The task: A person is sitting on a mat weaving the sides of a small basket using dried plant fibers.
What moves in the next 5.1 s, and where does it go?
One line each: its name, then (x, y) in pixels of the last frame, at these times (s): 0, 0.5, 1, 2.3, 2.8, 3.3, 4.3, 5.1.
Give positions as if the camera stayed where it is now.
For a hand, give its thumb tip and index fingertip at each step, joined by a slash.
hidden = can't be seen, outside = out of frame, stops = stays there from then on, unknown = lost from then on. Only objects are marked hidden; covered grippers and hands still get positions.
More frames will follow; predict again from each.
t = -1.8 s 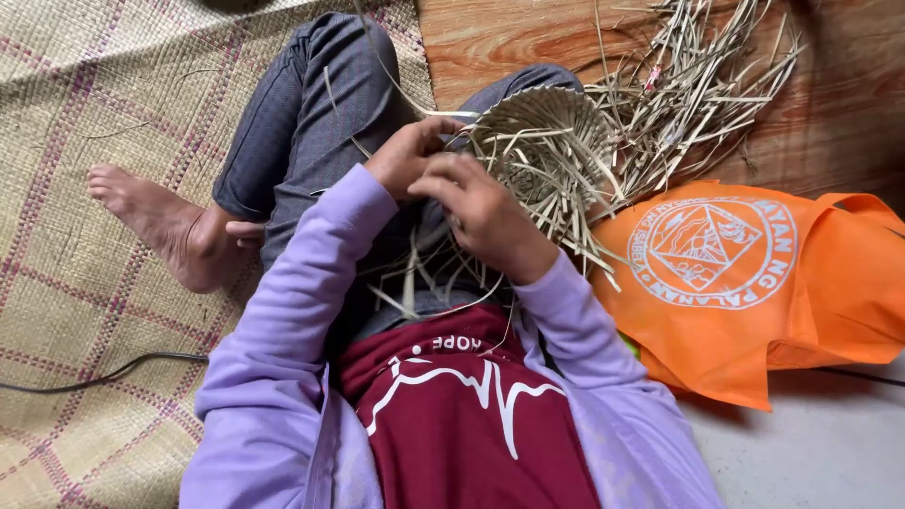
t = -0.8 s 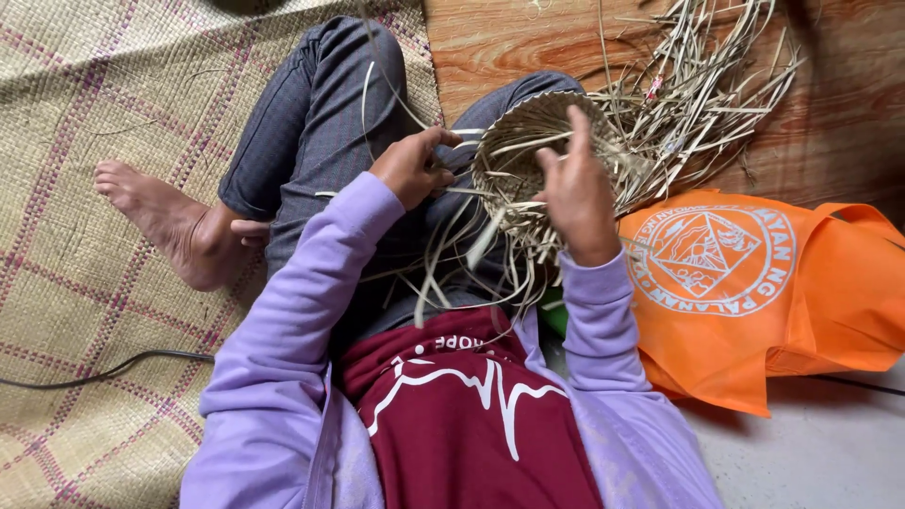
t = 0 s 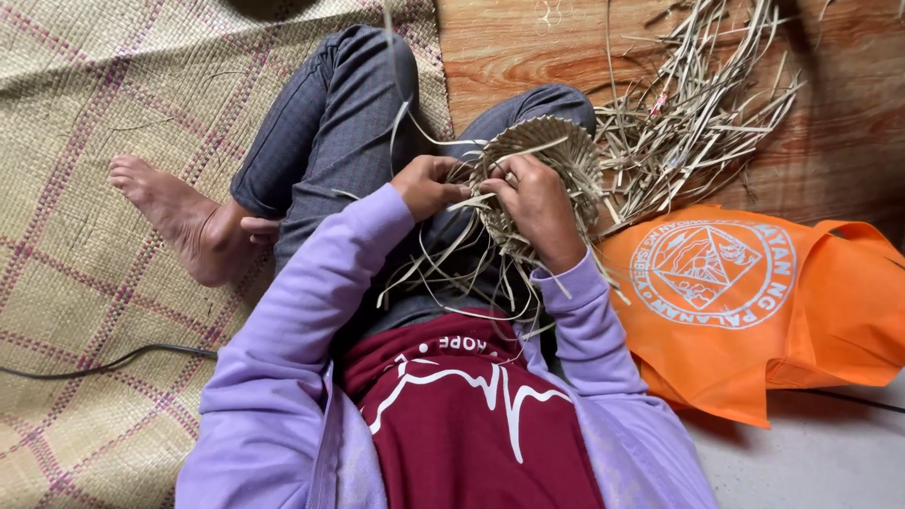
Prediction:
small partly woven fiber basket: (537, 181) (528, 176) (531, 166) (541, 175) (528, 170) (528, 170) (524, 160) (522, 158)
left hand: (470, 194)/(473, 182) (462, 194)/(466, 176) (465, 192)/(467, 172) (478, 161)/(477, 158) (476, 172)/(477, 153) (459, 152)/(464, 154) (464, 160)/(467, 157) (464, 165)/(468, 144)
right hand: (480, 186)/(496, 180) (591, 179)/(604, 179) (567, 182)/(550, 165) (479, 187)/(455, 172) (505, 171)/(496, 156) (488, 198)/(482, 159) (497, 159)/(498, 146) (481, 179)/(489, 136)

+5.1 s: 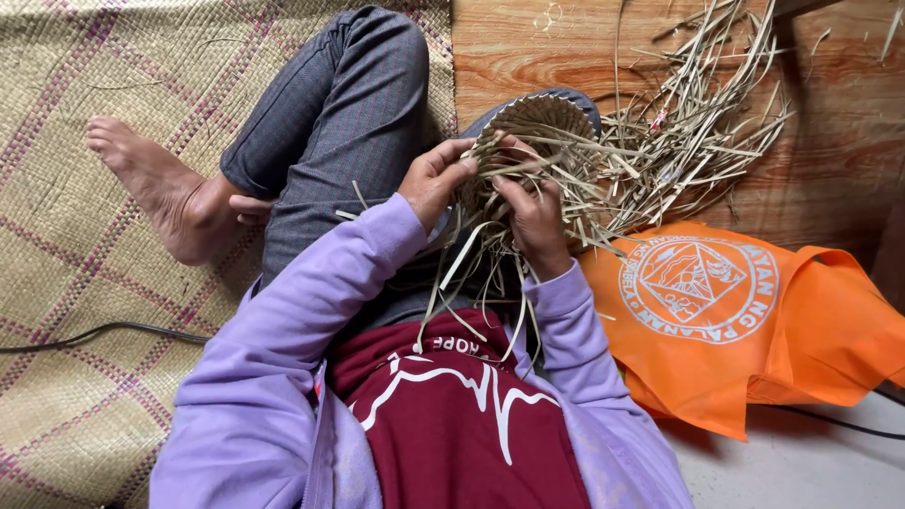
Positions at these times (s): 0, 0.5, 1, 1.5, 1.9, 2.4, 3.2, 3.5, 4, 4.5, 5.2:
left hand: (474, 162)/(479, 141) (487, 177)/(489, 160) (473, 155)/(473, 160) (475, 163)/(477, 163) (480, 163)/(486, 161) (481, 156)/(483, 152) (464, 151)/(453, 156) (330, 14)/(348, 48) (470, 191)/(474, 163) (469, 173)/(471, 180) (474, 176)/(482, 168)
right hand: (495, 177)/(506, 135) (504, 147)/(514, 154) (511, 144)/(519, 181) (490, 166)/(502, 171) (500, 145)/(510, 155) (484, 159)/(506, 164) (490, 156)/(501, 173) (495, 161)/(503, 173) (489, 159)/(502, 164) (506, 147)/(513, 156) (493, 165)/(511, 161)

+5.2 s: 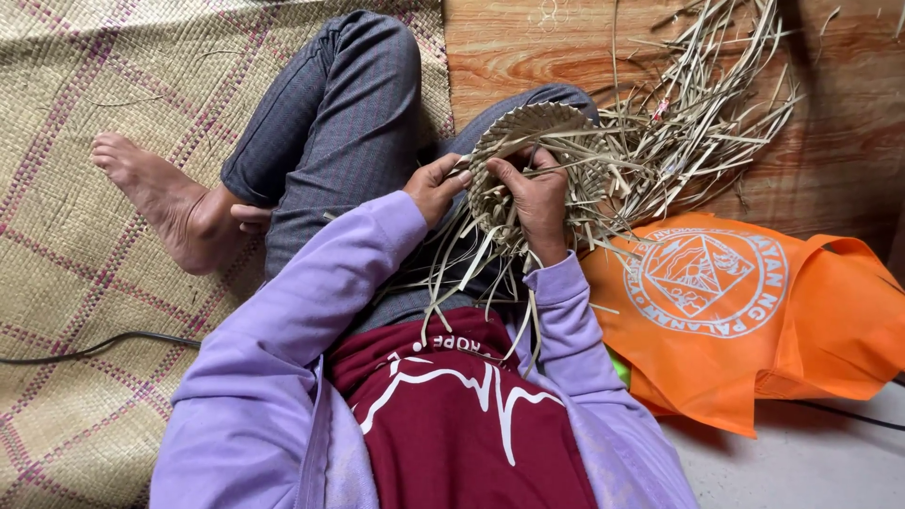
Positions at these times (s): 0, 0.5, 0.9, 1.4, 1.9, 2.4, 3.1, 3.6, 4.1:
left hand: (471, 172)/(479, 164) (477, 162)/(483, 168) (468, 154)/(475, 164) (488, 185)/(484, 175) (483, 184)/(479, 164) (486, 202)/(482, 164) (478, 199)/(476, 184) (477, 202)/(473, 189) (477, 186)/(472, 184)
right hand: (488, 161)/(506, 156) (498, 140)/(504, 148) (516, 133)/(520, 156) (481, 154)/(495, 158) (472, 180)/(496, 162) (493, 155)/(502, 163) (504, 146)/(506, 157) (485, 168)/(498, 166) (486, 164)/(497, 161)

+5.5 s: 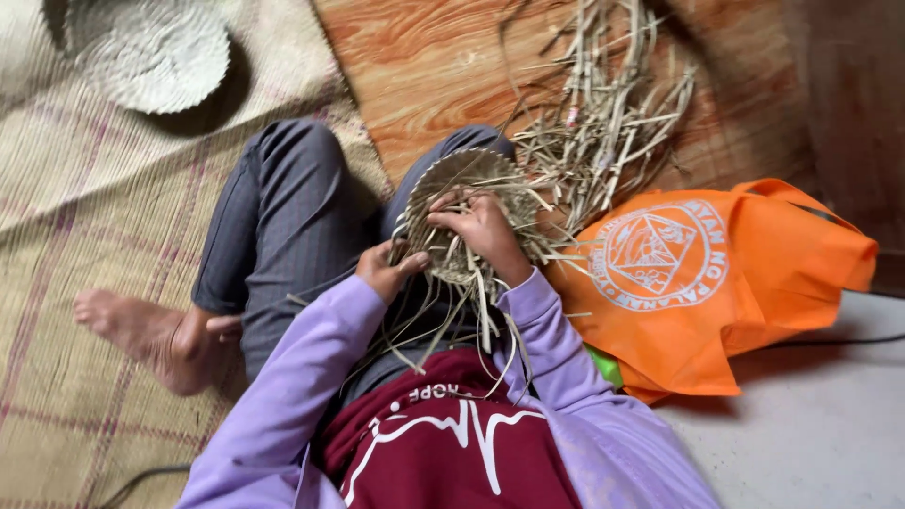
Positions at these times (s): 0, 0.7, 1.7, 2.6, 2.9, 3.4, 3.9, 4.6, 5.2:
left hand: (433, 260)/(422, 255) (398, 214)/(387, 191) (422, 227)/(416, 224) (417, 230)/(409, 227) (429, 257)/(415, 220) (413, 220)/(412, 214) (415, 227)/(411, 220) (422, 221)/(418, 200) (424, 222)/(419, 202)
right hand: (427, 221)/(431, 211) (622, 239)/(616, 190) (408, 221)/(390, 204) (398, 247)/(373, 220) (419, 214)/(415, 200) (432, 215)/(432, 209) (432, 213)/(427, 212) (451, 201)/(449, 201) (448, 204)/(445, 203)

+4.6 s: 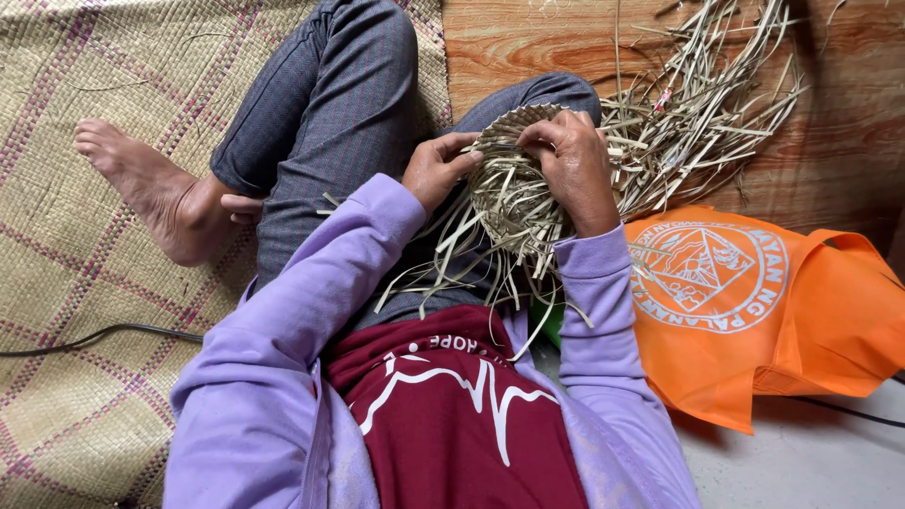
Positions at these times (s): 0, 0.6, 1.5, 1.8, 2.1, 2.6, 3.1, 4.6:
left hand: (486, 160)/(487, 136) (488, 161)/(488, 139) (483, 166)/(493, 140) (483, 167)/(494, 141) (486, 170)/(496, 143) (464, 170)/(460, 166) (436, 196)/(427, 201) (476, 166)/(470, 160)
right hand: (524, 146)/(524, 146) (522, 149)/(519, 147) (518, 153)/(515, 154) (523, 157)/(516, 161) (514, 161)/(513, 153) (511, 160)/(514, 154) (513, 162)/(517, 154) (507, 168)/(513, 155)

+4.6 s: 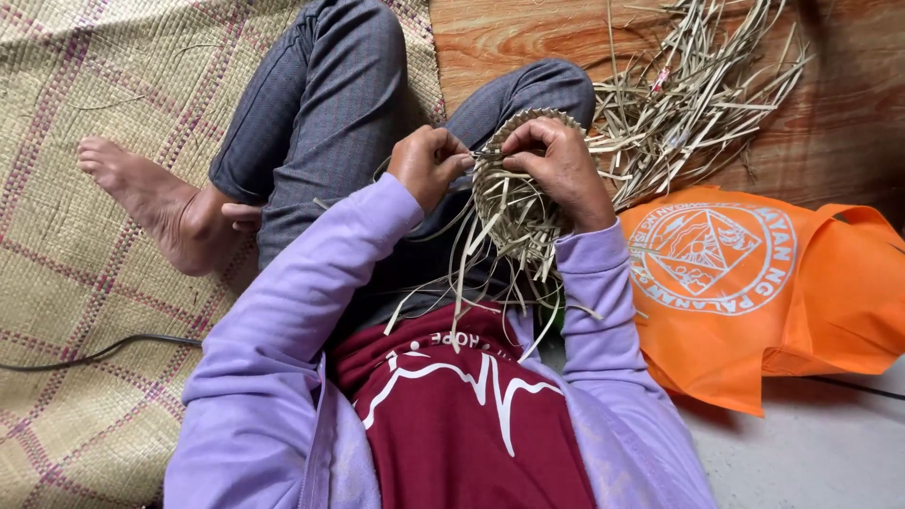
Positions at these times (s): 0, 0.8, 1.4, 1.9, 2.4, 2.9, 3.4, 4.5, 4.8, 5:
left hand: (470, 165)/(463, 159) (475, 165)/(474, 153) (472, 156)/(477, 136) (470, 154)/(467, 148) (472, 154)/(467, 144) (475, 153)/(463, 135) (480, 154)/(462, 130) (491, 147)/(477, 168) (487, 177)/(479, 176) (480, 178)/(472, 178)
right hand: (500, 166)/(506, 152) (499, 168)/(504, 153) (500, 168)/(504, 153) (499, 168)/(502, 153) (497, 167)/(501, 152) (499, 165)/(502, 151) (495, 172)/(495, 168) (502, 174)/(502, 165) (502, 175)/(501, 168) (521, 172)/(516, 168)

